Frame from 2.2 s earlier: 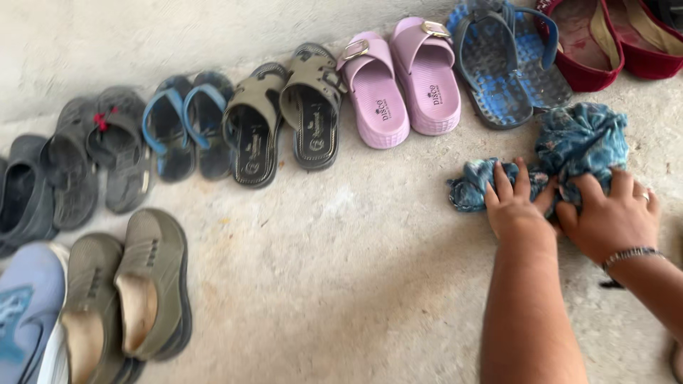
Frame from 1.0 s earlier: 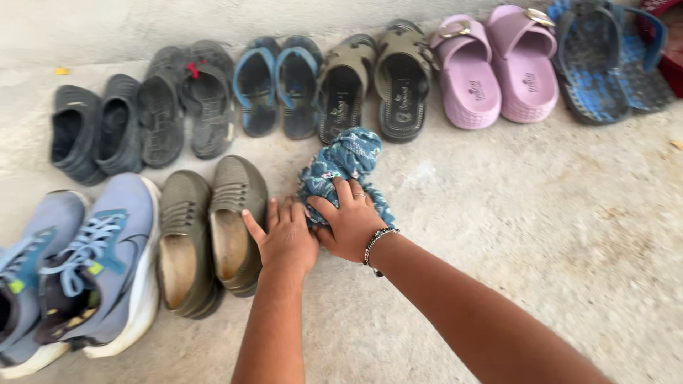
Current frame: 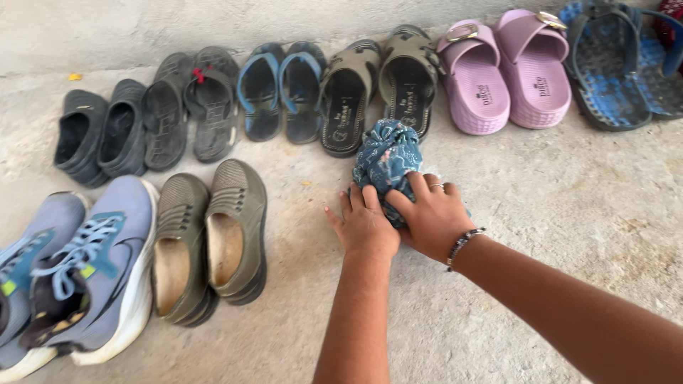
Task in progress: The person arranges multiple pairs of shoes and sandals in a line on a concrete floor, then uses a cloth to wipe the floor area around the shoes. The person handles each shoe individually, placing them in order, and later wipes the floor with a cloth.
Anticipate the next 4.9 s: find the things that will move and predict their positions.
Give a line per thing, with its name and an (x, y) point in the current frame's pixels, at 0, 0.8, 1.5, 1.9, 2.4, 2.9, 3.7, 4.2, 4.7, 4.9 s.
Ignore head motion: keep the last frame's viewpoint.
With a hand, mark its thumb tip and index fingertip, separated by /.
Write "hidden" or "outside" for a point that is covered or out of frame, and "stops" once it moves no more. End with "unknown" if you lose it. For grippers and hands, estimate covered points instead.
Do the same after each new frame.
blue floral cloth: (388, 169) (531, 160) (374, 168) (335, 176) (334, 197) (402, 188) (573, 124) (405, 152) (336, 156) (352, 186)
left hand: (386, 215)/(369, 186) (536, 189)/(531, 177) (330, 224)/(328, 191) (308, 232)/(294, 196) (341, 274)/(309, 234) (445, 264)/(403, 208) (567, 215)/(564, 157) (380, 202)/(380, 183) (308, 206)/(305, 186) (327, 236)/(328, 231)
right hand: (395, 230)/(391, 197) (536, 215)/(559, 185) (347, 235)/(343, 200) (318, 248)/(309, 216) (345, 276)/(328, 247) (436, 256)/(418, 224) (570, 212)/(576, 175) (386, 209)/(388, 181) (313, 212)/(306, 167) (344, 241)/(341, 207)

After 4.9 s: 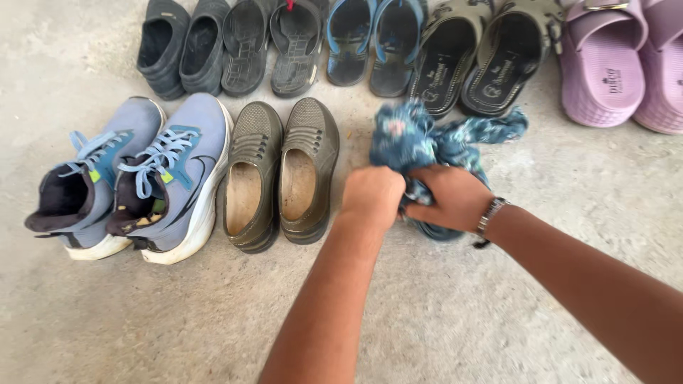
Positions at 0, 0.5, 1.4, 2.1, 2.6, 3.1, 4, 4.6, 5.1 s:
blue floral cloth: (429, 155) (491, 135) (397, 162) (391, 195) (409, 230) (454, 282) (482, 151) (540, 163) (588, 189)
left hand: (389, 202)/(390, 197) (467, 192)/(500, 126) (379, 184)/(378, 152) (378, 193)/(374, 173) (384, 183)/(383, 168) (413, 213)/(409, 194) (472, 182)/(484, 126) (512, 190)/(516, 121) (549, 205)/(553, 157)
right hand: (410, 210)/(412, 175) (472, 194)/(494, 137) (389, 187)/(385, 151) (407, 196)/(412, 190) (424, 204)/(426, 203) (473, 253)/(466, 242) (489, 194)/(473, 140) (543, 174)/(535, 141) (606, 206)/(571, 169)

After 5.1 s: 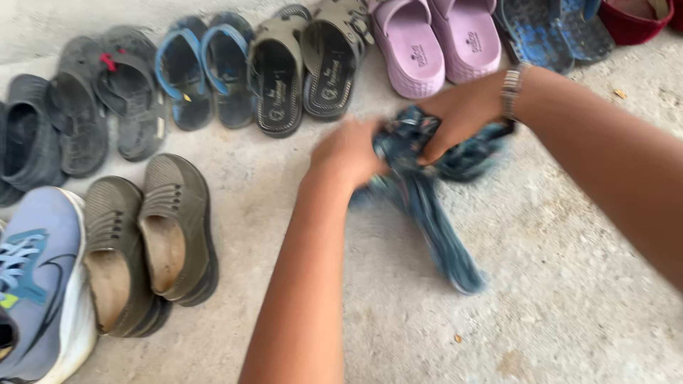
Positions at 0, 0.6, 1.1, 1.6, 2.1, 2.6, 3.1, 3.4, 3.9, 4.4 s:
blue floral cloth: (418, 169) (442, 187) (412, 175) (321, 201) (280, 230) (282, 208) (275, 192) (286, 175) (276, 197) (265, 208)
left hand: (395, 193)/(388, 146) (407, 198)/(399, 142) (384, 201)/(350, 112) (454, 168)/(426, 159) (402, 172)/(379, 206) (269, 169)/(262, 170) (226, 177)/(216, 176) (226, 180)/(215, 174) (219, 187)/(215, 182) (213, 176)/(217, 185)
right hand: (428, 184)/(402, 153) (430, 187)/(409, 143) (391, 190)/(370, 146) (323, 226)/(325, 189) (296, 256)/(281, 228) (287, 230)/(277, 205) (279, 219)/(262, 188) (283, 215)/(271, 186) (284, 245)/(256, 229) (276, 232)/(249, 221)

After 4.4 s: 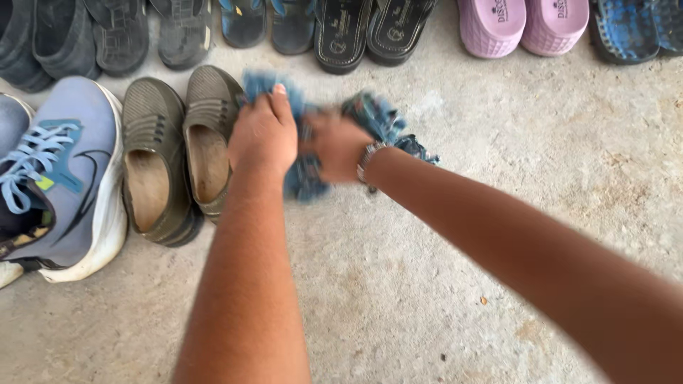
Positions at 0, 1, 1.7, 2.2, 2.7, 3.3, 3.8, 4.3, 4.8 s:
blue floral cloth: (318, 137) (363, 116) (396, 243) (399, 255) (353, 222) (350, 121) (337, 195) (364, 238) (403, 220)
left hand: (277, 88)/(271, 103) (321, 82)/(312, 87) (342, 73)/(328, 86) (394, 83)/(354, 101) (353, 88)/(323, 94) (358, 188)/(353, 63) (332, 198)/(319, 118) (340, 208)/(333, 188) (381, 196)/(395, 174)
right hand: (326, 162)/(299, 147) (380, 164)/(349, 145) (427, 214)/(397, 190) (420, 203)/(383, 191) (359, 229)/(330, 233) (361, 125)/(338, 106) (355, 164)/(317, 159) (387, 200)/(348, 192) (434, 186)/(400, 174)

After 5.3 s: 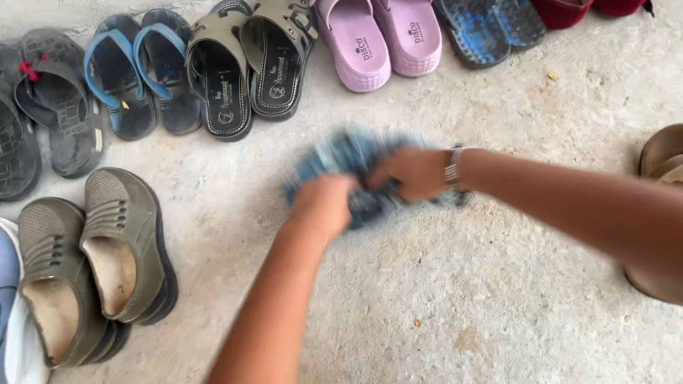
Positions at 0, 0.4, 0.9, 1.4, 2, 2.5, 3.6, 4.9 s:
blue floral cloth: (363, 179) (375, 136) (374, 149) (338, 212) (307, 265) (326, 363) (243, 230) (212, 212)
left hand: (340, 202)/(354, 186) (354, 176)/(345, 122) (327, 172)/(339, 152) (284, 211)/(306, 187) (252, 288)/(242, 250) outside/(276, 376) (208, 259)/(214, 247) (191, 236)/(194, 229)
right hand: (404, 197)/(368, 192) (382, 153)/(348, 109) (399, 148)/(372, 137) (369, 193)/(343, 188) (306, 241)/(271, 230) (333, 344)/(296, 338) (262, 264)/(237, 240) (243, 233)/(209, 215)

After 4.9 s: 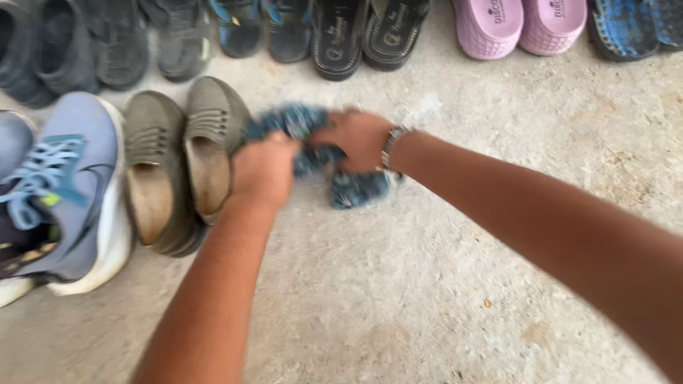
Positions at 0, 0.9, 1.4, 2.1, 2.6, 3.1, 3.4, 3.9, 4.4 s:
blue floral cloth: (315, 149) (363, 172) (309, 70) (331, 89) (345, 181) (373, 266) (341, 122) (413, 320) (320, 105)
left hand: (290, 168)/(292, 163) (326, 193)/(333, 176) (298, 123)/(292, 58) (306, 107)/(313, 102) (311, 165)/(316, 143) (347, 276)/(359, 250) (332, 154)/(313, 117) (379, 327)/(371, 292) (292, 141)/(301, 125)
right hand: (340, 176)/(313, 151) (385, 187)/(358, 172) (334, 107)/(299, 77) (343, 127)/(330, 109) (373, 155)/(348, 140) (401, 250)/(376, 254) (369, 114)/(341, 87) (423, 291)/(389, 288) (344, 136)/(320, 121)

